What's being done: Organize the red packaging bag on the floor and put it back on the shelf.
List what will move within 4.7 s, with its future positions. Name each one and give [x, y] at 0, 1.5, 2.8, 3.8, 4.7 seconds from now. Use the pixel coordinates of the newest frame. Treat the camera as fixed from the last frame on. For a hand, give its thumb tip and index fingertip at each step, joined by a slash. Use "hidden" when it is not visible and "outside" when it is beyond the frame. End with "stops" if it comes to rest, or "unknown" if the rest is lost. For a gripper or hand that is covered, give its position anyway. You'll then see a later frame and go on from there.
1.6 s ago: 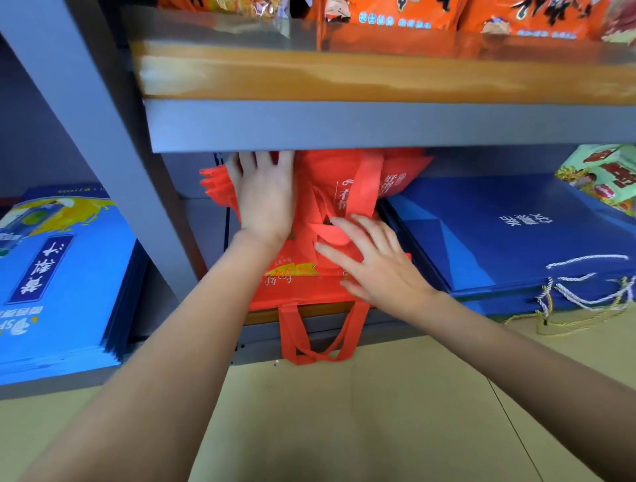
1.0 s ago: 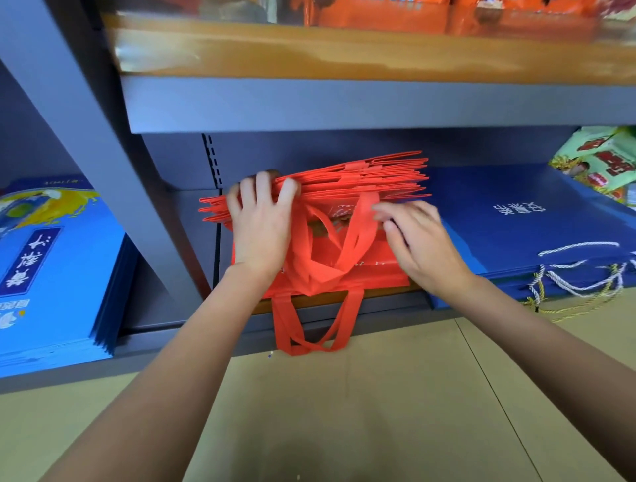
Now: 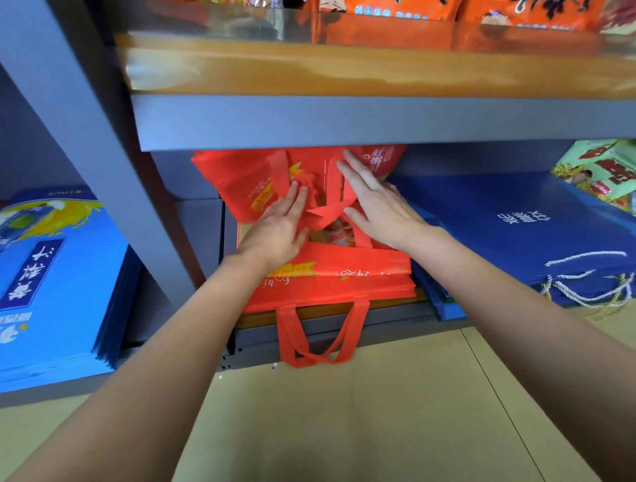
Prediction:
stack of red fabric gift bags: [316, 199] [318, 237] stops
left hand: [303, 225]/[301, 181] [317, 301]/[313, 292] [318, 289]/[314, 242] [326, 276]/[321, 246] [319, 302]/[319, 253]
right hand: [346, 205]/[338, 158] [358, 293]/[346, 262] [375, 285]/[384, 281] [377, 305]/[376, 288] [377, 300]/[367, 270]

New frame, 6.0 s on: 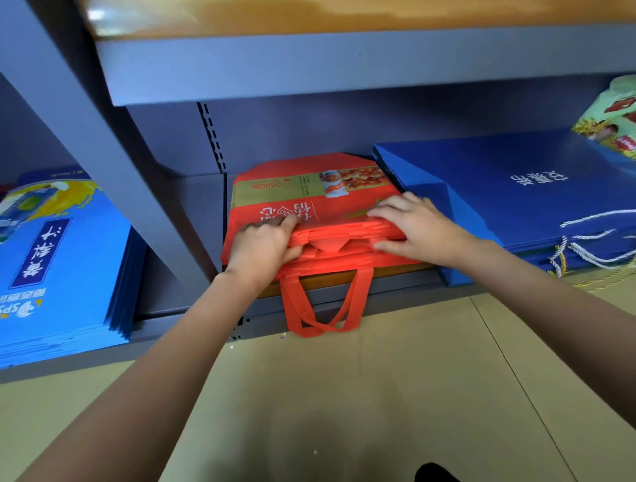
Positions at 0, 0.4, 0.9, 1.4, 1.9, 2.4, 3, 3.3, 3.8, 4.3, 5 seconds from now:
stack of red fabric gift bags: [318, 205] [319, 196] [317, 209] [316, 210] [320, 207] [320, 206] [320, 204] [320, 207] [326, 175] [315, 162] [317, 205]
left hand: [307, 238]/[298, 208] [303, 230]/[297, 193] [316, 269]/[321, 221] [319, 272]/[319, 225] [312, 269]/[321, 225] [309, 243]/[315, 210] [307, 249]/[314, 212] [324, 285]/[314, 223] [314, 179]/[302, 145] [274, 193]/[273, 140] [285, 278]/[286, 233]
right hand: [372, 243]/[366, 207] [380, 200]/[383, 191] [371, 263]/[372, 229] [345, 258]/[344, 238] [366, 262]/[357, 224] [395, 288]/[358, 264] [380, 251]/[373, 247] [389, 275]/[392, 277] [366, 203]/[384, 142] [358, 172]/[377, 129] [365, 257]/[372, 207]

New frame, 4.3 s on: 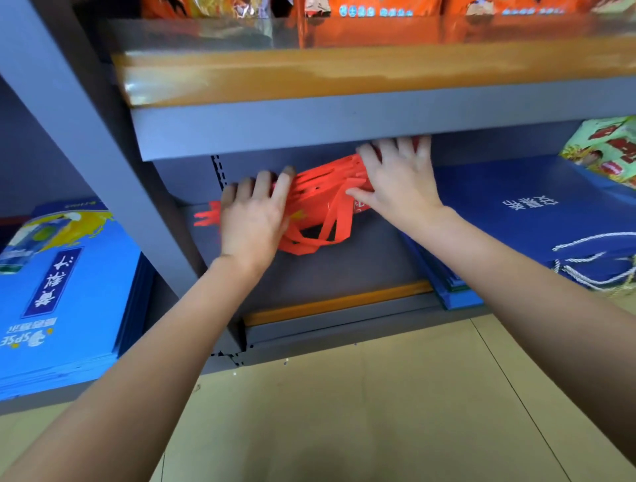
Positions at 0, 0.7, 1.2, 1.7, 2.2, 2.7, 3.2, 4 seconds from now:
stack of red fabric gift bags: [316, 194] [318, 233] [321, 237] [321, 237] [322, 237] [322, 236] [315, 237] [314, 235]
left hand: [278, 223]/[277, 175] [288, 304]/[289, 260] [317, 290]/[305, 243] [339, 297]/[331, 240] [322, 292]/[327, 241] [329, 307]/[332, 244] [333, 299]/[338, 239] [315, 295]/[320, 234]
right hand: [357, 202]/[373, 163] [366, 282]/[371, 233] [389, 269]/[393, 232] [392, 282]/[375, 241] [395, 278]/[378, 238] [416, 299]/[398, 238] [399, 292]/[383, 239] [397, 285]/[381, 229]

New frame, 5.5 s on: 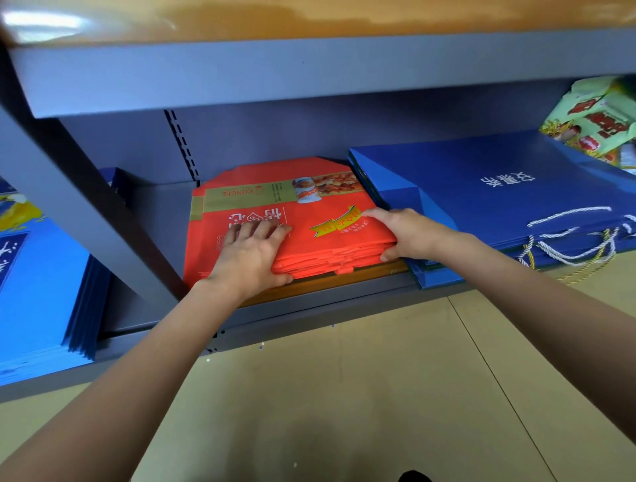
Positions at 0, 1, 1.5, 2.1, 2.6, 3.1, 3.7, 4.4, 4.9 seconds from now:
left hand: [296, 274]/[291, 217] [250, 301]/[224, 226] [248, 293]/[224, 222] [243, 292]/[225, 217] [277, 289]/[267, 214] [312, 275]/[296, 221] [282, 285]/[255, 222] [279, 282]/[256, 220] [261, 292]/[242, 218]
right hand: [378, 259]/[360, 209] [371, 265]/[362, 205] [374, 271]/[363, 207] [377, 266]/[365, 209] [373, 260]/[370, 207] [366, 256]/[356, 218] [367, 254]/[357, 222] [375, 256]/[377, 207] [387, 267]/[361, 210]

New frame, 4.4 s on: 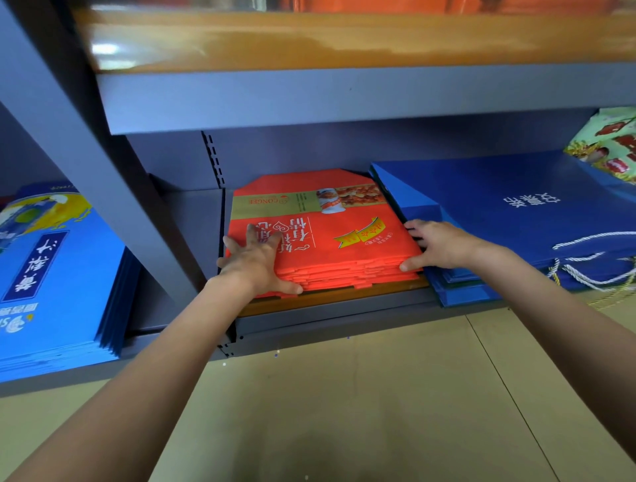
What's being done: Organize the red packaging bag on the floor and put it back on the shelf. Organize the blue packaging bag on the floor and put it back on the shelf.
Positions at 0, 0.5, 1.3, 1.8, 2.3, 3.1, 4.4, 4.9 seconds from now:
left hand: [300, 292]/[279, 229] [281, 300]/[266, 227] [265, 304]/[258, 229] [264, 305]/[257, 229] [263, 307]/[255, 229] [352, 269]/[360, 245] [348, 278]/[360, 240] [363, 270]/[364, 235]
right hand: [396, 271]/[398, 222] [407, 283]/[382, 224] [401, 282]/[385, 222] [409, 284]/[381, 234] [400, 282]/[379, 228] [421, 274]/[415, 255] [406, 277]/[407, 236] [410, 272]/[412, 235]

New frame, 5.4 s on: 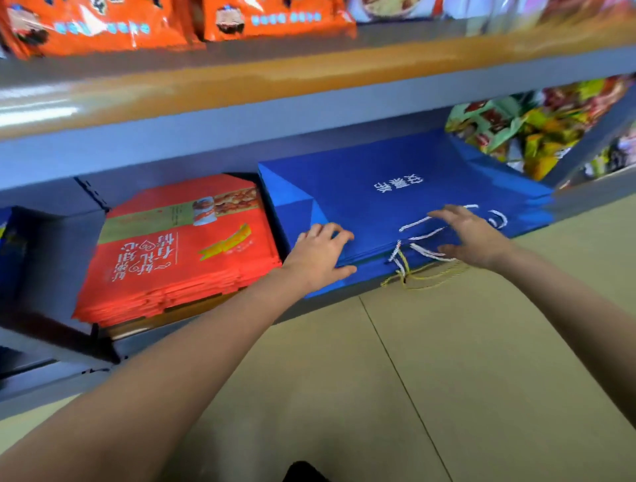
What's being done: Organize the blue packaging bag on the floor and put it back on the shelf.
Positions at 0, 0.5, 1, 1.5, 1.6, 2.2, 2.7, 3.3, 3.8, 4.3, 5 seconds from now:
dark blue paper gift bag with white rope handles: [397, 191] [399, 193] [396, 189] [395, 190] [396, 186] [391, 185] [389, 184] [388, 173] [389, 192] [388, 192] [389, 179]
left hand: [356, 263]/[351, 230] [366, 256]/[364, 230] [375, 219]/[356, 212] [372, 200]/[352, 198] [370, 195]/[352, 191] [429, 196]/[409, 179] [410, 176]/[405, 170] [382, 167]/[376, 172] [400, 245]/[391, 211] [395, 237]/[389, 218] [400, 210]/[384, 205]
right hand: [436, 249]/[426, 213] [456, 225]/[446, 207] [407, 227]/[424, 234] [436, 220]/[437, 223] [454, 193]/[455, 191] [495, 203]/[488, 188] [480, 182]/[479, 173] [486, 167]/[491, 157] [477, 217]/[471, 202] [475, 206]/[472, 195] [476, 184]/[480, 172]

